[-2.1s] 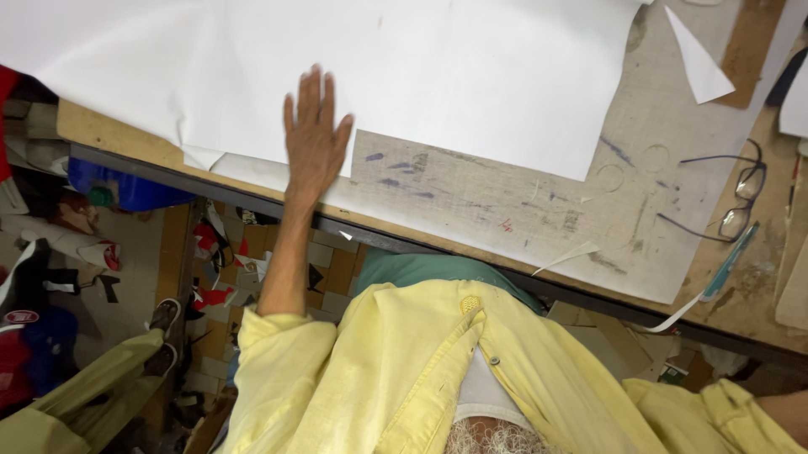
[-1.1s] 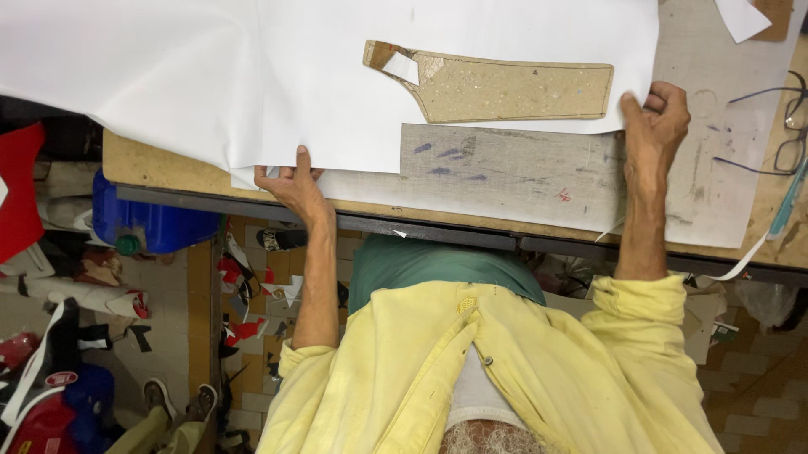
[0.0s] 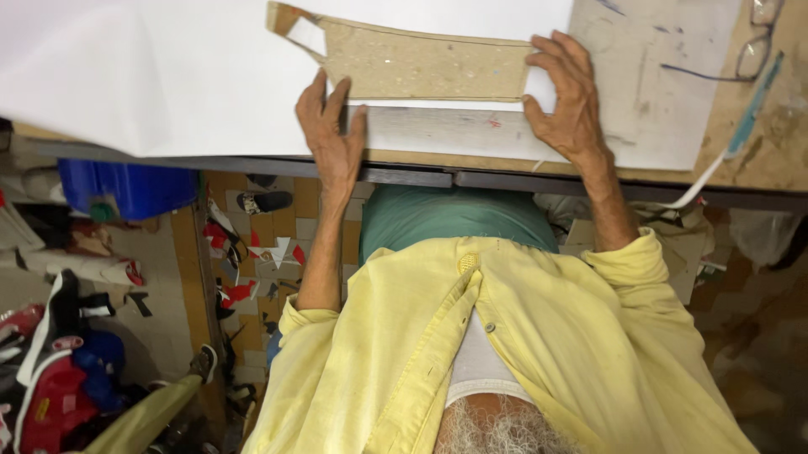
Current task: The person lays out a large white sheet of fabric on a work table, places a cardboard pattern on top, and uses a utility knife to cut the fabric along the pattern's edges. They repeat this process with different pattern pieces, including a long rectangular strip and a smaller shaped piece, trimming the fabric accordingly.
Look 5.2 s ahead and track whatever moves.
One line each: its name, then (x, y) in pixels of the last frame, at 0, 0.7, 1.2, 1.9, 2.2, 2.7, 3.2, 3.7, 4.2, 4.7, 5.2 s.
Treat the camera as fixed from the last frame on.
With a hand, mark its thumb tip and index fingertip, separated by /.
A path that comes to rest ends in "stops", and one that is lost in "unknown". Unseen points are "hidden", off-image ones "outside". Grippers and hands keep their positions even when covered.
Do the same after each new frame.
cardboard pattern with printed back: (404, 63) (420, 71) (418, 72) (416, 70) (425, 65) (426, 69) (430, 67) (416, 75) (425, 56) stops
teal utility knife: (754, 107) (754, 107) (754, 107) (757, 90) (705, 109) (566, 110) (600, 134) (554, 103) (682, 125) (498, 82) (333, 157)
left hand: (364, 108)/(347, 82) (362, 110)/(357, 93) (356, 114)/(356, 98) (357, 110)/(355, 94) (336, 81)/(311, 51) (338, 59)/(301, 24) (403, 79)/(398, 52) (494, 113)/(529, 97) (487, 67)/(498, 2) (380, 67)/(389, 46) (308, 149)/(336, 150)
right hand: (530, 94)/(529, 62) (540, 114)/(546, 90) (538, 115)/(542, 93) (749, 118)/(761, 115) (700, 113)/(711, 102) (540, 115)/(551, 97) (602, 106)/(602, 95) (548, 95)/(556, 84) (706, 93)/(712, 79) (503, 65)/(491, 83) (355, 171)/(351, 175)

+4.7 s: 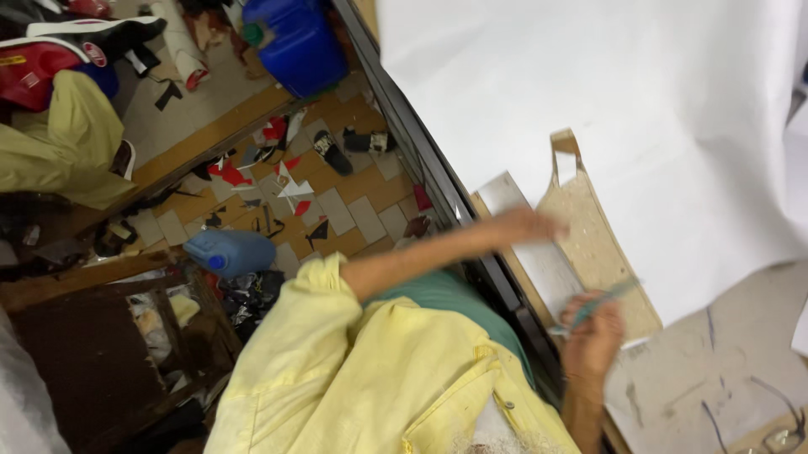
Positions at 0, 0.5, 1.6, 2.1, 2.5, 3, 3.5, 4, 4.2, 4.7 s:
teal utility knife: (593, 306) (464, 219) (481, 171) (512, 189) (538, 203) (550, 248) (522, 291) (440, 240) (481, 242) (526, 251)
small white knife end cap: hidden hidden hidden (524, 211) (545, 223) (557, 259) (524, 296) (515, 312) (540, 309) (523, 301)
left hand: (559, 223)/(567, 217) (470, 204)/(482, 224) (476, 172)/(479, 174) (505, 193)/(508, 196) (529, 204)/(534, 208) (539, 248)/(543, 249) (514, 292)/(513, 292) (444, 226)/(448, 242) (474, 206)/(483, 216) (524, 214)/(530, 226)
right hand: (608, 303)/(589, 302) (466, 243)/(457, 241) (499, 201)/(505, 195) (521, 217)/(530, 210) (542, 231)/(552, 224) (554, 264)/(566, 259) (535, 297)/(527, 292) (511, 312)/(516, 308) (541, 310)/(536, 292) (522, 310)/(531, 306)

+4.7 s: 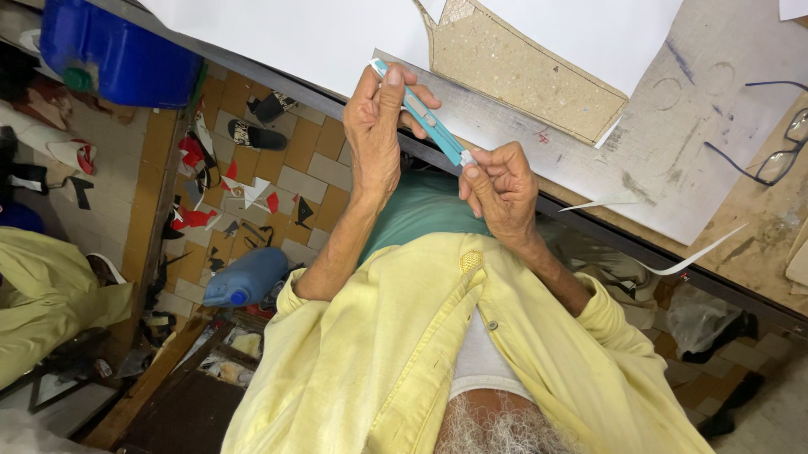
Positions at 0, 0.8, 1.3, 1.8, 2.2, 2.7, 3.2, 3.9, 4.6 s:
cardboard pattern with printed back: (511, 69) (511, 69) (511, 69) (508, 81) (518, 108) (509, 106) (514, 113) (519, 109) (496, 78)
teal utility knife: (420, 113) (456, 115) (469, 90) (480, 137) (398, 88) (401, 9) (392, 39) (484, 53) (591, 68)
left hand: (393, 74)/(416, 81) (445, 85)/(465, 90) (475, 96)/(494, 101) (418, 50)/(436, 18) (438, 28)/(458, 38) (434, 26)/(473, 48) (463, 44)/(476, 59) (462, 35)/(471, 53) (449, 114)/(457, 46)
right hand: (471, 168)/(478, 158) (462, 146)/(444, 135) (485, 111)/(460, 130) (487, 138)/(485, 121) (403, 82)/(410, 68) (395, 21)/outside (393, 56)/(408, 24) (442, 101)/(443, 76) (587, 75)/(589, 63)

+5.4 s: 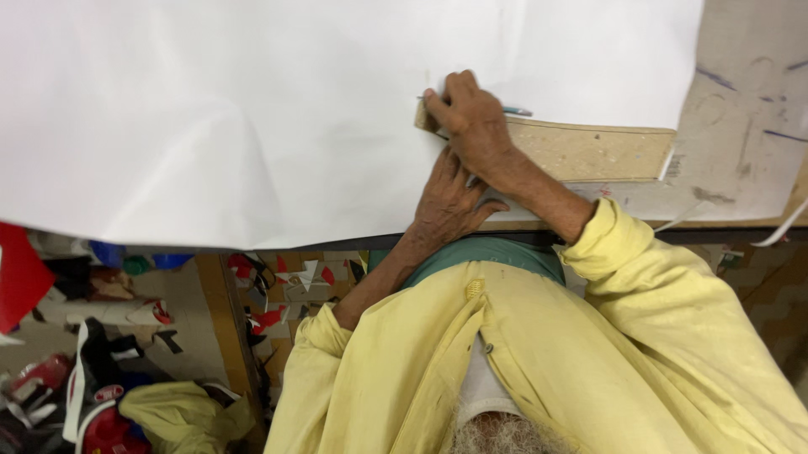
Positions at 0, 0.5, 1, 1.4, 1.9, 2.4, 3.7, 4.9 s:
cardboard pattern with printed back: (545, 148) (520, 152) (533, 148) (571, 56) (605, 24) (569, 21) (558, 76) (555, 77)
teal utility knife: (505, 110) (614, 138) (723, 154) (702, 191) outside outside (700, 119) (668, 148)
white fabric cutout: hidden hidden hidden (590, 154) (711, 135) hidden hidden hidden
left hand: (508, 209)/(493, 160) (487, 191)/(492, 156) (515, 173)/(524, 121) (554, 108)/(584, 93) (563, 121)/(562, 107) (547, 45)/outside (412, 90)/(411, 63) (415, 103)/(406, 80)
right hand: (435, 104)/(431, 96) (557, 135)/(555, 126) (727, 162)/(724, 150) (682, 188)/(675, 159) outside/(799, 132) outside (676, 86)/(684, 83) (659, 135)/(664, 127)

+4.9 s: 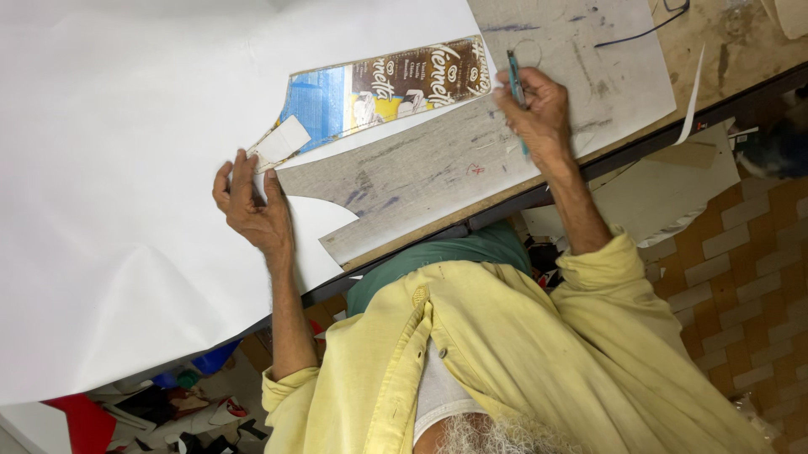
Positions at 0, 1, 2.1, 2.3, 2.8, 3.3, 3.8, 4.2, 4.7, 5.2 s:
cardboard pattern with printed back: (372, 95) (365, 103) (371, 108) (362, 102) (368, 99) (378, 79) (364, 91) (360, 74) (363, 93) (357, 98)
teal utility knife: (518, 98) (504, 142) (376, 50) (421, 49) (613, 7) (306, 107) (308, 97) (323, 69) outside outside
left hand: (271, 173)/(254, 159) (448, 108)/(470, 77) (416, 153)/(386, 118) (413, 151)/(380, 114) (402, 153)/(372, 117) (371, 159)/(331, 130) (374, 164)/(344, 144) (366, 162)/(331, 139) (363, 160)/(324, 132) (363, 158)/(327, 130)
right hand: (502, 92)/(504, 82) (498, 142)/(500, 122) (318, 72)/(313, 69) (363, 73)/(360, 67) (586, 17)/(565, 13) (302, 106)/(294, 111) (271, 138)/(267, 139) (302, 127)/(283, 121) (328, 70)/(325, 66) (311, 51)/(307, 50)

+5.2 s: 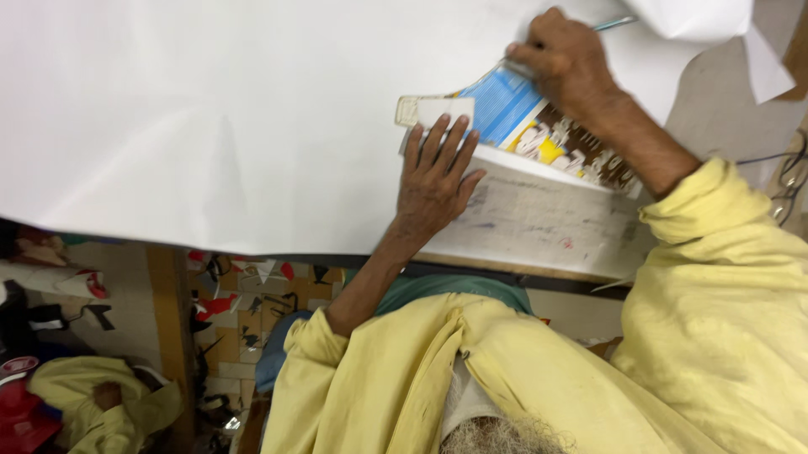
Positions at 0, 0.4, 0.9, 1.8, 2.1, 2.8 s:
cardboard pattern with printed back: (520, 126) (521, 130) (512, 121) (518, 123) (520, 124) (537, 132)
teal utility knife: (593, 30) (523, 198) (409, 147) (405, 175) (435, 151) hidden
left hand: (484, 177)/(476, 133) (464, 127)/(474, 115) (439, 124)/(489, 117) (465, 120)/(500, 126) (466, 109)/(502, 124) (433, 121)/(476, 118)
right hand: (512, 56)/(509, 53) (520, 161)/(522, 156) (401, 153)/(408, 130) (407, 181)/(404, 146) (430, 157)/(404, 134) (501, 177)/(486, 154)

